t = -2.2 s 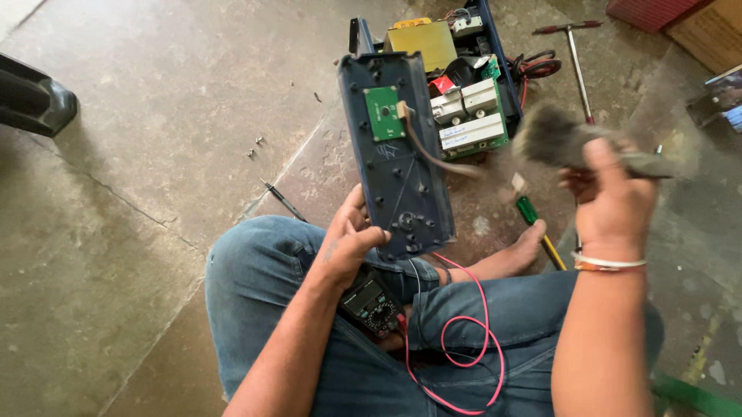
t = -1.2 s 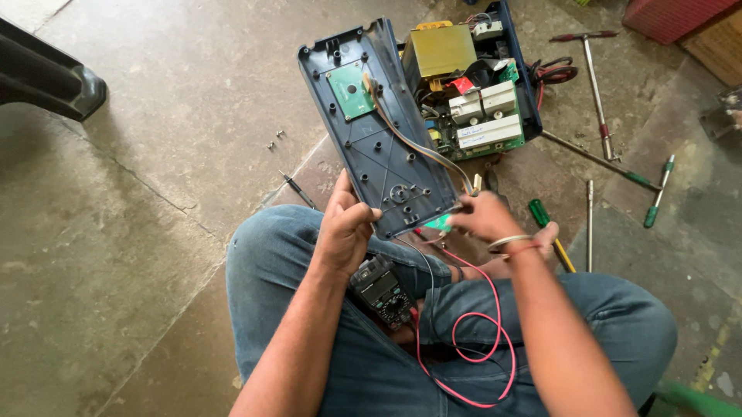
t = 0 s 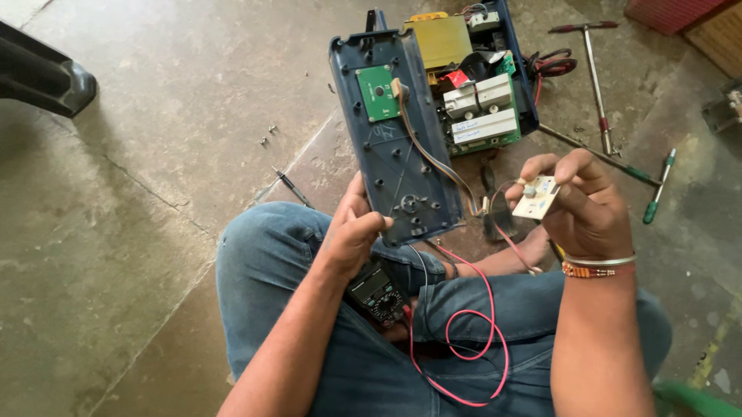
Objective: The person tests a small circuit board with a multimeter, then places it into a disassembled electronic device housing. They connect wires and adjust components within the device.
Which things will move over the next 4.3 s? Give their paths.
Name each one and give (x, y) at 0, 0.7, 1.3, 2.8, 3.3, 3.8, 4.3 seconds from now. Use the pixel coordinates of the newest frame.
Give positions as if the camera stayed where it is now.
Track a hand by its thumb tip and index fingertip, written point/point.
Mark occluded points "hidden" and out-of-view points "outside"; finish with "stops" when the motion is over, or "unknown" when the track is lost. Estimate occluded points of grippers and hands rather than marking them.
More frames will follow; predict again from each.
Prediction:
small green circuit board with wire: (536, 198) (489, 194) (462, 195) (468, 186) (443, 192) (428, 195) (408, 201)
left hand: (386, 223)/(388, 161) (388, 228)/(389, 162) (386, 229)/(394, 164) (394, 232)/(392, 165) (405, 234)/(384, 164) stops
right hand: (566, 187)/(561, 184) (516, 182)/(506, 173) (489, 188)/(483, 179) (502, 186)/(484, 160) (479, 186)/(464, 168) (468, 194)/(458, 173) (449, 216)/(446, 183)

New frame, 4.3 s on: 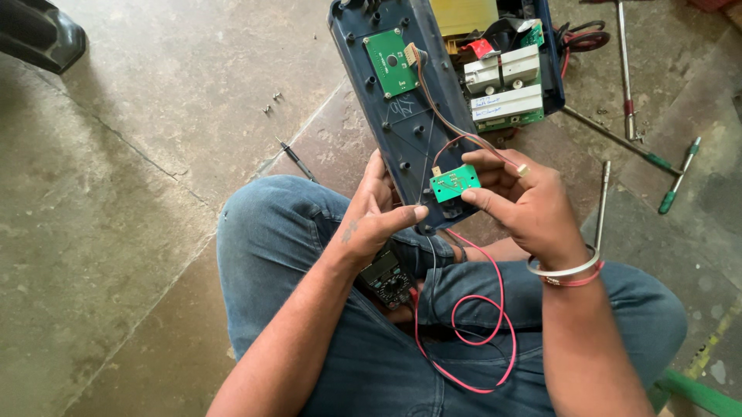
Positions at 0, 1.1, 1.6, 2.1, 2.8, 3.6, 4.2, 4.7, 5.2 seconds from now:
dark blue plastic housing panel: (406, 114) (419, 129) (418, 131) (417, 130) (416, 127) (370, 109) (368, 110) (424, 123) (427, 124)
small green circuit board with wire: (454, 183) (454, 186) (454, 187) (452, 192) (446, 196) (439, 163) (436, 165) (463, 205) (483, 215)
left hand: (421, 213)/(407, 140) (425, 212)/(415, 146) (424, 209)/(414, 147) (421, 209)/(416, 148) (412, 212)/(412, 143) (423, 200)/(384, 138) (411, 197)/(377, 134) (430, 221)/(416, 145) (431, 223)/(421, 146)
right hand: (468, 195)/(467, 160) (473, 201)/(464, 172) (469, 203)/(463, 171) (466, 207)/(461, 173) (460, 211)/(456, 174) (427, 190)/(441, 147) (471, 248)/(468, 208) (474, 215)/(459, 182) (488, 211)/(482, 190)

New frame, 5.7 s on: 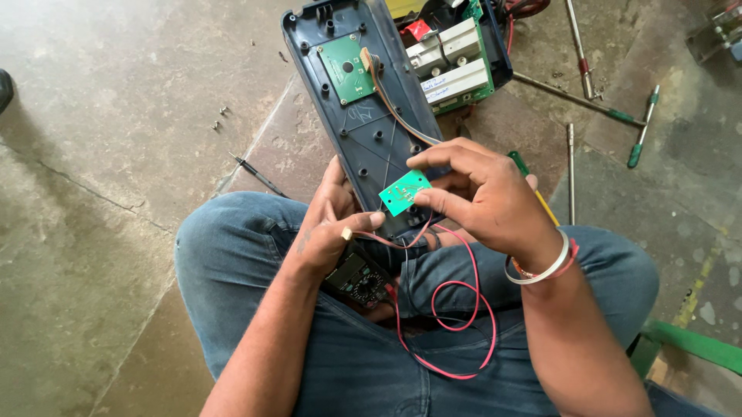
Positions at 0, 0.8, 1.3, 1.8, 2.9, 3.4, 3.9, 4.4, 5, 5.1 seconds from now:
dark blue plastic housing panel: (366, 119) (375, 124) (383, 133) (380, 132) (381, 128) (374, 131) (372, 130) (373, 123) stops
small green circuit board with wire: (405, 192) (413, 209) (415, 195) (413, 193) (406, 195) (406, 193) (412, 184) stops
left hand: (378, 220)/(372, 142) (378, 224)/(375, 148) (381, 224)/(384, 152) (384, 223)/(383, 153) (374, 223)/(376, 150) (376, 218)/(376, 150) (378, 216)/(372, 147) (372, 221)/(370, 148) (361, 228)/(366, 148) (362, 228)/(366, 147)
right hand: (422, 196)/(414, 163) (426, 223)/(411, 190) (430, 211)/(419, 174) (426, 211)/(416, 177) (415, 213)/(411, 176) (417, 211)/(411, 176) (419, 203)/(411, 168) stops

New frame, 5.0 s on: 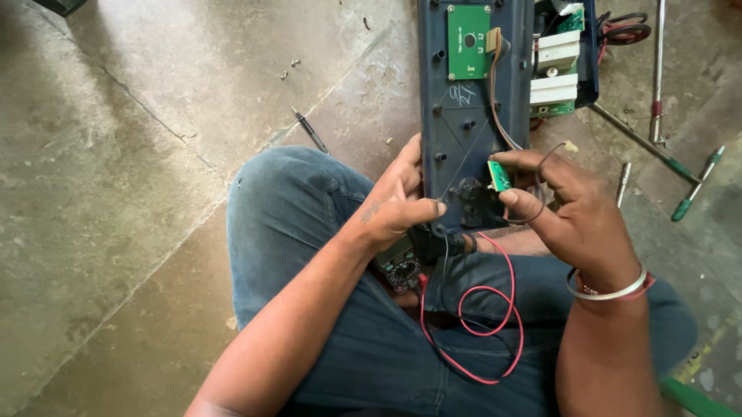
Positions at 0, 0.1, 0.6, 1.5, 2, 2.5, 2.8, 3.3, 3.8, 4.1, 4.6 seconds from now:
dark blue plastic housing panel: (473, 104) (472, 102) (474, 102) (473, 104) (464, 104) (465, 96) (461, 89) (467, 78) (468, 81) (468, 85) (467, 96)
small green circuit board with wire: (499, 176) (495, 178) (493, 180) (490, 184) (491, 181) (477, 180) (478, 178) (477, 192) (478, 186) (489, 172) (489, 170)
left hand: (437, 209)/(452, 129) (438, 209)/(452, 128) (446, 208)/(452, 125) (442, 212)/(453, 129) (452, 202)/(452, 124) (442, 195)/(452, 126) (432, 188)/(447, 125) (430, 192)/(446, 121) (435, 194)/(447, 121) (440, 196)/(450, 121) (449, 187)/(451, 122)
right hand: (500, 197)/(500, 158) (498, 197)/(498, 158) (496, 198)/(497, 157) (499, 203)/(498, 161) (492, 201)/(495, 158) (485, 198)/(488, 159) (481, 202)/(488, 158) (480, 210)/(488, 169) (483, 206)/(492, 163) (496, 190)/(503, 153) (495, 186)/(502, 152)

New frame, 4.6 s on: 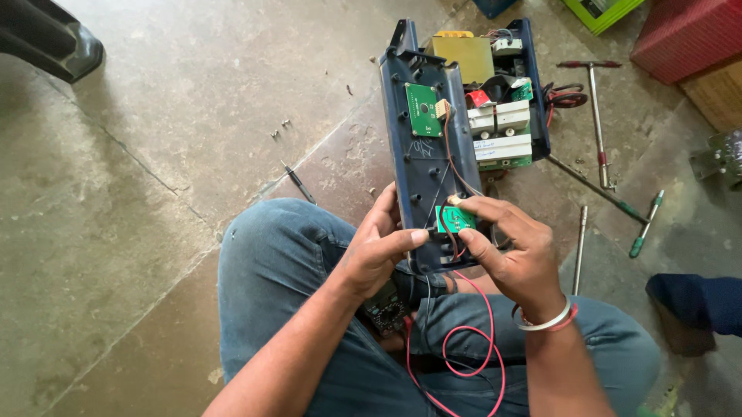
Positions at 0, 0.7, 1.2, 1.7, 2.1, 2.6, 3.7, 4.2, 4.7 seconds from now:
dark blue plastic housing panel: (431, 158) (425, 166) (418, 169) (422, 166) stops
right hand: (461, 233)/(465, 203) (460, 228)/(461, 200) (459, 225)/(454, 199) (459, 227)/(454, 201) (458, 231)/(459, 203) (456, 237)/(457, 203) stops

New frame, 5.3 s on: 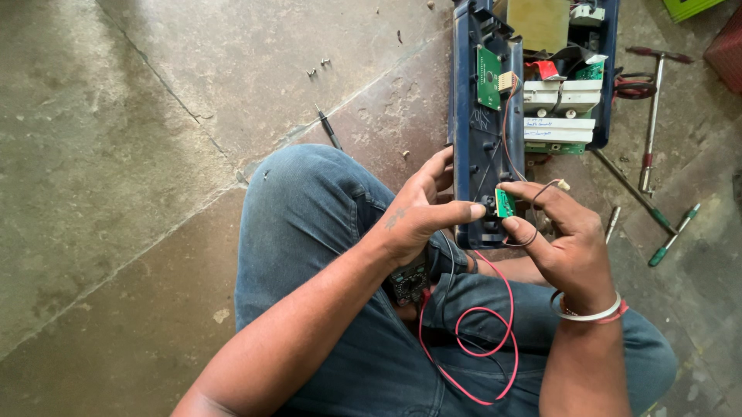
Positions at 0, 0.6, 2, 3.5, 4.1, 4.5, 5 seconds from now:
dark blue plastic housing panel: (488, 130) (487, 131) (492, 130) (493, 116) (494, 120) (478, 112) (497, 116)
small green circuit board with wire: (506, 203) (505, 203) (505, 205) (584, 195) (578, 200) (570, 185) (536, 185)
left hand: (476, 211)/(470, 147) (476, 208)/(469, 146) (475, 210)/(475, 147) (476, 227)/(471, 142) (483, 232)/(467, 143) (485, 226)/(462, 149) (493, 235)/(468, 162)
right hand: (507, 221)/(510, 186) (505, 223)/(509, 188) (503, 223)/(511, 187) (590, 211)/(568, 180) (579, 215)/(563, 181) (568, 204)/(561, 179) (538, 196)/(544, 167)

